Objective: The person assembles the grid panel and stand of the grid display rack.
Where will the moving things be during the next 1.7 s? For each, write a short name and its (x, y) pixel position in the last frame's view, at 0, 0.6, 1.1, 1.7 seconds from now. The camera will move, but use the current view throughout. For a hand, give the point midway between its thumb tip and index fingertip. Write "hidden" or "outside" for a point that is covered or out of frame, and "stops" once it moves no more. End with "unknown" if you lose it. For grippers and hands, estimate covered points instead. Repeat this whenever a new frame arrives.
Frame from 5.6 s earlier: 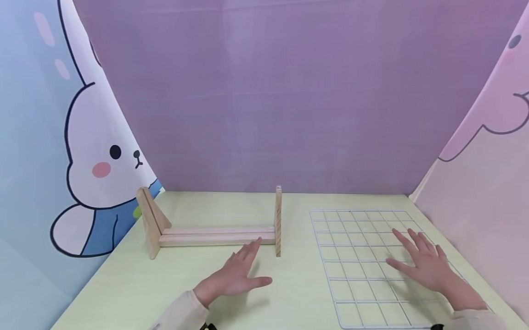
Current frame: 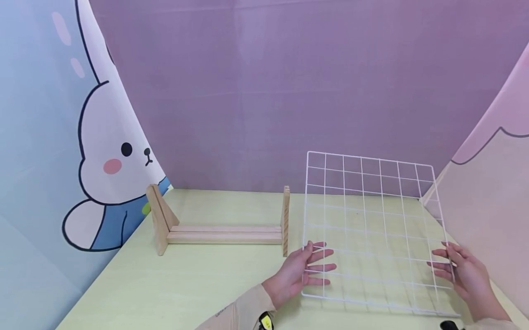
white wire grid panel: (376, 226) (374, 223) (374, 215) (374, 210)
left hand: (319, 244) (312, 242) (310, 239) (307, 236)
right hand: (446, 247) (448, 244) (451, 239) (449, 230)

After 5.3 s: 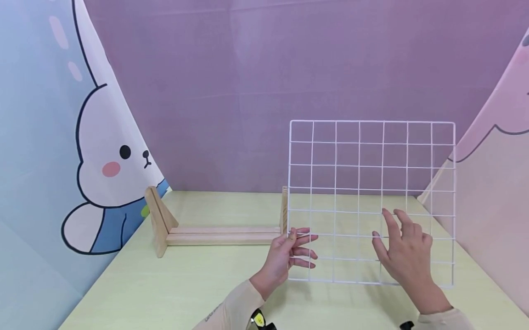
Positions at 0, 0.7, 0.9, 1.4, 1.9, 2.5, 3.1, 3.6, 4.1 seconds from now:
white wire grid panel: (371, 203) (372, 200) (375, 199) (379, 196) (383, 196) (390, 196) (395, 195) (401, 196) (403, 195)
left hand: (303, 229) (296, 231) (292, 233) (268, 241) (227, 239) (171, 231) (147, 235) (155, 237) (155, 238)
right hand: (379, 222) (380, 220) (382, 218) (385, 217) (390, 217) (397, 218) (401, 218) (405, 218) (406, 218)

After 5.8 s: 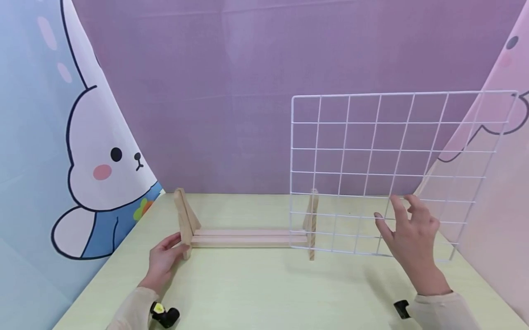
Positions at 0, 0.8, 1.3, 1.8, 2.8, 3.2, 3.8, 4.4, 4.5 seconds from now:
white wire grid panel: (380, 176) (373, 175) (367, 174) (361, 173) (347, 169) (342, 167) (335, 165) stops
wooden rack stand: (250, 238) (268, 239) (281, 239) (290, 242) (310, 245) (316, 246) (321, 247) stops
left hand: (182, 239) (202, 240) (215, 241) (224, 243) (242, 246) (247, 248) (253, 250) stops
right hand: (385, 207) (376, 205) (370, 204) (365, 204) (350, 198) (345, 196) (338, 195) stops

